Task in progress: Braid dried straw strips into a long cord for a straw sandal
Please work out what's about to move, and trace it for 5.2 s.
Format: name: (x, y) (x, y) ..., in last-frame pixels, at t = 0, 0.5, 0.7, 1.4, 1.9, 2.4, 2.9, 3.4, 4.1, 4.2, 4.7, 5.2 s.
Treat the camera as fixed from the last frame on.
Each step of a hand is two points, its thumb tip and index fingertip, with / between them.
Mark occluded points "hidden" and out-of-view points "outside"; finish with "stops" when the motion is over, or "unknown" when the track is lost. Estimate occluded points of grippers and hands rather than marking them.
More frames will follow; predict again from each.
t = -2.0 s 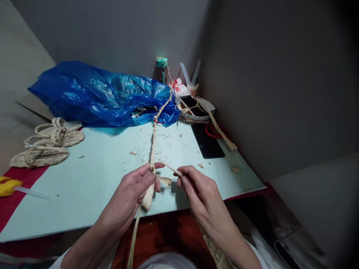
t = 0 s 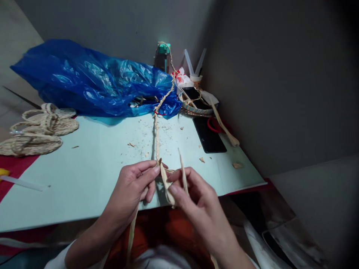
braided straw cord: (156, 132) (156, 132) (156, 132) (156, 133) (157, 132) (154, 132) (156, 132) (157, 133) (150, 134) (150, 136) stops
thin dried straw strip: (185, 178) (175, 180) (171, 175) (177, 179) (166, 174) (166, 175) (170, 177) (171, 173) hidden hidden hidden hidden
left hand: (163, 168)/(168, 170) (161, 165)/(168, 166) (160, 166)/(166, 163) (160, 163)/(168, 168) (161, 166)/(168, 166) (158, 164)/(166, 167) (160, 164)/(162, 172) (163, 169)/(167, 171) (152, 176)/(153, 170) (150, 178)/(149, 169) (146, 181)/(148, 185) (149, 200)/(157, 180)
right hand: (172, 184)/(169, 183) (178, 189)/(166, 183) (178, 180)/(172, 178) (177, 190)/(175, 191) (169, 179)/(167, 181) (169, 176)/(170, 181) (169, 176)/(168, 170) (165, 194)/(157, 191) (154, 175)/(147, 177) (154, 176)/(149, 182) (152, 178)/(150, 189) (153, 180)/(151, 196)

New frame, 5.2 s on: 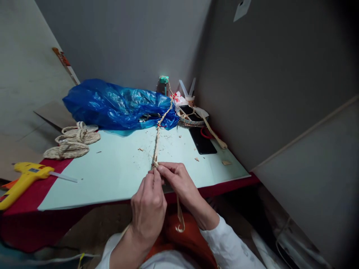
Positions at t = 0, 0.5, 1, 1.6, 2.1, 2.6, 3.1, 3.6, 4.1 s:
left hand: (157, 183)/(162, 170) (164, 166)/(163, 168) (164, 170)/(160, 178) (163, 170)/(162, 176) (162, 171)/(163, 170) (158, 171)/(157, 165) (155, 180)/(156, 185) (154, 180)/(159, 180) (165, 170)/(164, 179)
right hand: (160, 166)/(158, 179) (164, 166)/(164, 179) (166, 173)/(164, 178) (164, 184)/(159, 180) (161, 168)/(159, 175) (156, 169)/(159, 180) stops

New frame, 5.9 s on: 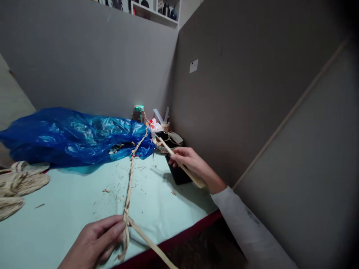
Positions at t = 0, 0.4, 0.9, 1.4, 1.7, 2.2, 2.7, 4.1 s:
braided straw cord: (131, 178) (125, 177) (123, 180) (124, 180) (123, 180) stops
wide dried straw strip: (181, 163) (139, 224) (130, 247) (129, 245) (129, 247) (131, 242) (134, 254) (129, 252)
left hand: (131, 220)/(132, 225) (127, 219)/(130, 223) (122, 223)/(120, 208) (124, 225)/(126, 228) (124, 225)/(127, 225) (125, 225)/(127, 226) (127, 226)/(130, 226) (126, 228)/(126, 229)
right hand: (173, 156)/(171, 159) (130, 214)/(130, 214) (119, 232)/(128, 225) (124, 232)/(133, 228) (124, 228)/(131, 233) (128, 223)/(132, 225) (128, 231)/(131, 232) (225, 150)/(229, 154)

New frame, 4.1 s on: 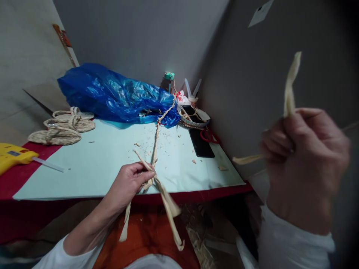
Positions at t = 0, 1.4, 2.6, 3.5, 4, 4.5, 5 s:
braided straw cord: (156, 139) (159, 139) (160, 143) (163, 143) (163, 143) (160, 142) (158, 142)
wide dried straw strip: (160, 187) (168, 183) hidden hidden hidden hidden hidden
narrow straw piece: (283, 123) (222, 143) stops
left hand: (156, 172)/(154, 174) (159, 172)/(157, 166) (160, 173)/(156, 169) (166, 172)/(163, 174) (166, 175)/(163, 173) (160, 174)/(162, 173) (153, 175)/(157, 180)
right hand: (291, 119)/(298, 122) (167, 184)/(163, 182) (161, 174)/(161, 181) (167, 176)/(167, 184) (164, 199)/(157, 186) (161, 173)/(153, 180) (161, 172)/(158, 183)

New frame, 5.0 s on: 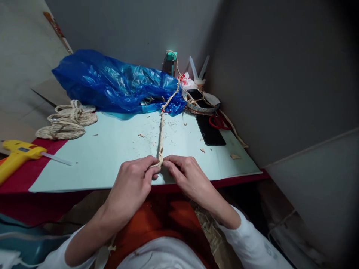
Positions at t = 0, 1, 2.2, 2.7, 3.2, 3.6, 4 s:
left hand: (158, 167)/(163, 171) (161, 164)/(160, 166) (161, 179)/(167, 170) (163, 197)/(167, 181) (168, 163)/(171, 161) (172, 168)/(170, 167) (170, 167)/(164, 174)
right hand: (166, 163)/(165, 174) (166, 161)/(162, 173) (164, 164)/(164, 176) (160, 166)/(169, 177) (168, 161)/(163, 172) (168, 162)/(159, 167) (170, 169)/(167, 168)

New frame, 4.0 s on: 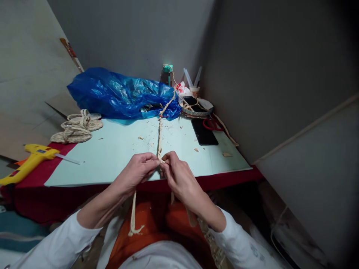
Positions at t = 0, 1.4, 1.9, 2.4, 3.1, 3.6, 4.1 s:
left hand: (164, 162)/(159, 168) (157, 163)/(157, 161) (155, 165)/(153, 158) (148, 168)/(150, 177) (151, 170)/(154, 165) (163, 165)/(162, 171) (164, 165)/(164, 171)
right hand: (164, 164)/(162, 164) (158, 160)/(155, 167) (154, 163)/(157, 174) (155, 164)/(154, 172) (157, 162)/(157, 170) (161, 164)/(158, 173) (169, 178)/(163, 177)

